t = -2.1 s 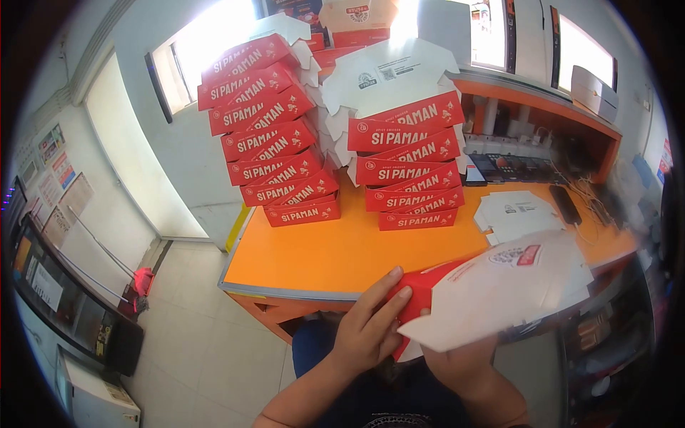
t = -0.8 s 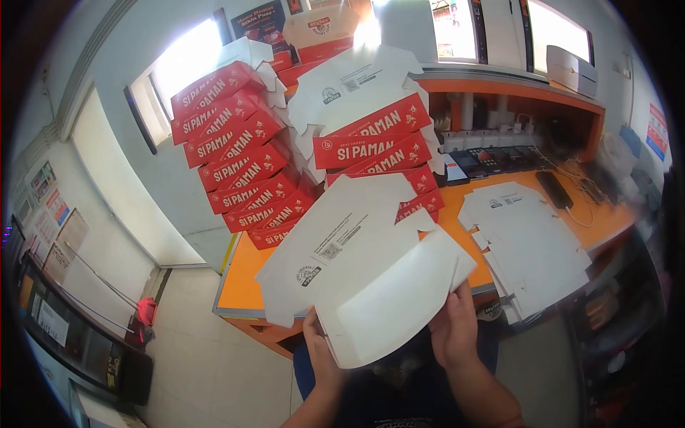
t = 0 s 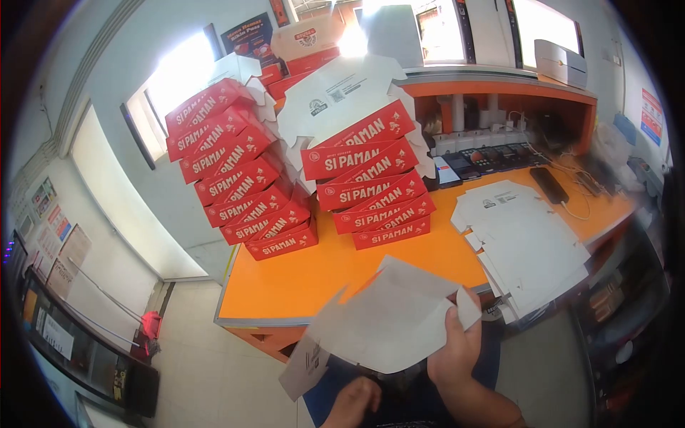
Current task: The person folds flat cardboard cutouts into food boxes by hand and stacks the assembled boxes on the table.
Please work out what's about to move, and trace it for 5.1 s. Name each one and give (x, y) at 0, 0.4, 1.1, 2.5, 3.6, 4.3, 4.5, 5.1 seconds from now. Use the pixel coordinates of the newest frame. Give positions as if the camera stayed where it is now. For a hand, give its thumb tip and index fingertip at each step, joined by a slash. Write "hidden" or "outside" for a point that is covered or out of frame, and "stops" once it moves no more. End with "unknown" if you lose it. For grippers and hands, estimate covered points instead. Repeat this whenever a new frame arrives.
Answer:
red and white cardboard food box: (380, 321) (348, 366) (330, 355) (351, 295) (348, 295) (345, 280) (361, 279) (343, 302)
left hand: (363, 385)/(370, 384) (283, 350)/(314, 345) (317, 343)/(316, 325) (351, 338)/(349, 329) (367, 342)/(356, 336) (383, 348)/(370, 304) (328, 336)/(271, 295) (290, 346)/(283, 305)
right hand: (448, 313)/(449, 289) (379, 390)/(387, 384) (367, 398)/(366, 385) (391, 336)/(387, 325) (372, 337)/(364, 331) (359, 351)/(377, 292) (374, 346)/(406, 269) (378, 347)/(395, 269)

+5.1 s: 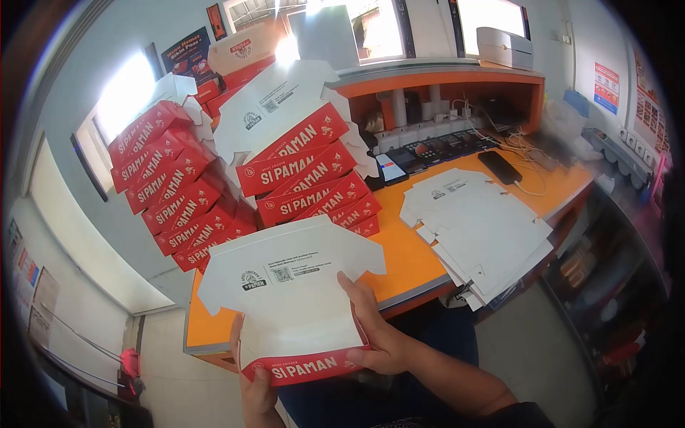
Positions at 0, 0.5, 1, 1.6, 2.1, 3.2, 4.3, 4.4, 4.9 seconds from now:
red and white cardboard food box: (298, 316) (246, 304) (252, 297) (245, 296) (246, 291) (272, 328) stops
red and white cardboard food box: (284, 120) (284, 120) (284, 120) (275, 121) (246, 115) (251, 278) (256, 278) stops
left hand: (255, 367)/(243, 326) (231, 354)/(203, 321) (260, 352)/(222, 316) (249, 349)/(214, 311) (254, 343)/(221, 312) (246, 336)/(211, 312) (234, 330)/(221, 325) (236, 332)/(222, 327) (238, 339)/(226, 329)
right hand: (340, 357)/(343, 276) (430, 280)/(431, 246) (443, 269)/(434, 248) (331, 112)/(335, 104) (328, 110)/(332, 100) (309, 292)/(306, 248) (311, 304)/(308, 282) (314, 307)/(311, 285) (315, 310)/(317, 287)

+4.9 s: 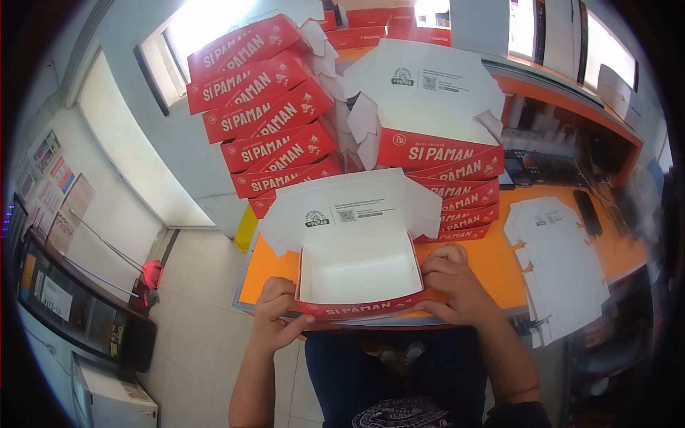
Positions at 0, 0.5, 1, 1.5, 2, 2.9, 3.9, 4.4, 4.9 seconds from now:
red and white cardboard food box: (360, 319) (360, 317) (362, 316) (359, 317) (362, 315) (366, 309) (373, 315) (375, 340) (364, 341)
red and white cardboard food box: (356, 257) (356, 256) (358, 254) (355, 255) (361, 257) (363, 261) (368, 261) (369, 279) (360, 285)
left hand: (318, 320)/(306, 306) (318, 318)/(304, 306) (317, 314)/(304, 307) (318, 314)/(303, 280) (316, 318)/(303, 269) (315, 295)/(315, 281) (327, 298)/(317, 258) (337, 336)/(310, 275) (319, 336)/(309, 285)
right hand: (416, 311)/(426, 288) (414, 308)/(424, 291) (413, 309)/(427, 296) (416, 309)/(428, 295) (414, 311)/(416, 268) (413, 277)/(405, 261) (419, 291)/(410, 261) (423, 319)/(427, 261) (413, 317)/(414, 266)

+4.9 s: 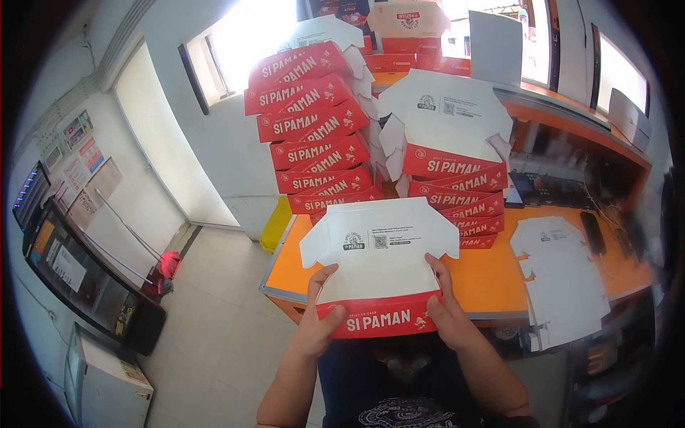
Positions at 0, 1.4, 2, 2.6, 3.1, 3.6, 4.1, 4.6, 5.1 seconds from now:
red and white cardboard food box: (379, 318) (408, 337) (432, 299) (417, 274) (431, 267) (432, 265) (430, 284) (360, 259) (355, 259)
red and white cardboard food box: (379, 276) (367, 278) (401, 270) (374, 254) (385, 243) (386, 236) (391, 242) (356, 249) (353, 251)
red and white cardboard food box: (449, 131) (449, 131) (449, 131) (449, 131) (449, 131) (449, 131) (449, 131) (446, 132) (457, 83)
left hand: (343, 305)/(336, 268) (400, 303)/(406, 307) (413, 340)/(416, 325) (411, 327)/(410, 309) (410, 338)/(413, 316) (405, 332)/(410, 301) (387, 343)/(393, 327) (346, 327)/(345, 323) (334, 320)/(336, 306)
right hand: (422, 298)/(427, 260) (421, 322)/(416, 288) (459, 272)/(471, 222) (405, 338)/(442, 253) (419, 312)/(442, 256) (415, 308)/(447, 255) (472, 267)/(469, 222) (481, 171)/(484, 153) (486, 129)/(486, 127)

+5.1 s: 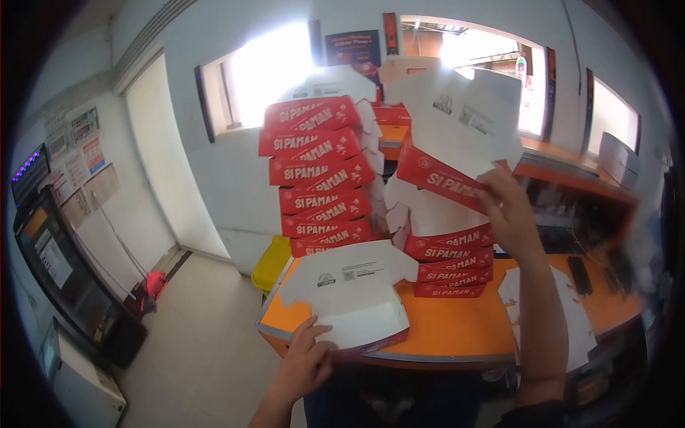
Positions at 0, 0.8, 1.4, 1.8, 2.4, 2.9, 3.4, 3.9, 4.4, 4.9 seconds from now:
red and white cardboard food box: (353, 305) (356, 348) (357, 342) (347, 343) (348, 342) (350, 341) (351, 341) (353, 340) (352, 340) (348, 335)
red and white cardboard food box: (351, 297) (355, 342) (357, 338) (347, 339) (348, 338) (350, 337) (351, 338) (353, 336) hidden hidden
red and white cardboard food box: (458, 144) (353, 290) stops
left hand: (330, 360)/(333, 347) (334, 347)/(307, 308) (319, 334)/(304, 306) (309, 333)/(299, 305) (311, 333)/(300, 315) (315, 337)/(306, 327) (311, 340)/(304, 327) (316, 339)/(307, 319) (320, 351)/(310, 311) (302, 313)/(313, 285)
right hand: (482, 192)/(483, 190) (390, 327)/(390, 322) (395, 319)/(401, 287) (389, 333)/(394, 295) (393, 329)/(398, 310) (398, 330)/(407, 318) (400, 330)/(407, 319) (398, 326)/(399, 304) (399, 323)/(393, 296) (392, 305)/(390, 287)

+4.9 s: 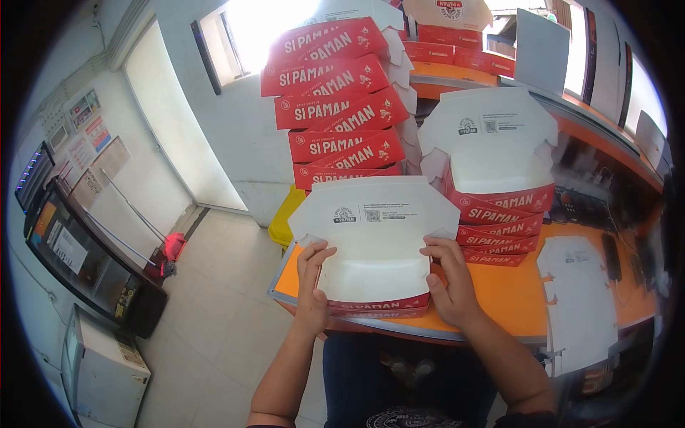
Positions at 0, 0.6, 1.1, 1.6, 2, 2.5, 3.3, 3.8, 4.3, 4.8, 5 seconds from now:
red and white cardboard food box: (375, 314) (377, 315) (379, 316) (381, 319) (381, 318) (386, 308) (418, 338) (413, 341) (407, 334) (406, 330) (404, 327)
red and white cardboard food box: (375, 253) (377, 258) (376, 260) (376, 264) (376, 263) (365, 261) (366, 310) (358, 320) (352, 313) (352, 309) (352, 306)
left hand: (319, 290)/(334, 249) (328, 289)/(335, 259) (326, 296)/(333, 262) (330, 302)/(333, 271) (330, 302)/(333, 271) (353, 320)/(348, 316) (390, 371)/(391, 364) (386, 370)/(392, 368) (389, 352)/(396, 353) (385, 345)/(390, 348) (383, 341)/(388, 346)
right hand: (428, 277)/(427, 254) (435, 284)/(428, 263) (440, 285)/(425, 266) (432, 285)/(425, 262) (430, 285)/(426, 258) (412, 313)/(439, 251) (422, 361)/(454, 253) (430, 365)/(440, 260) (410, 372)/(430, 283) (412, 365)/(427, 279) (413, 363)/(431, 275)

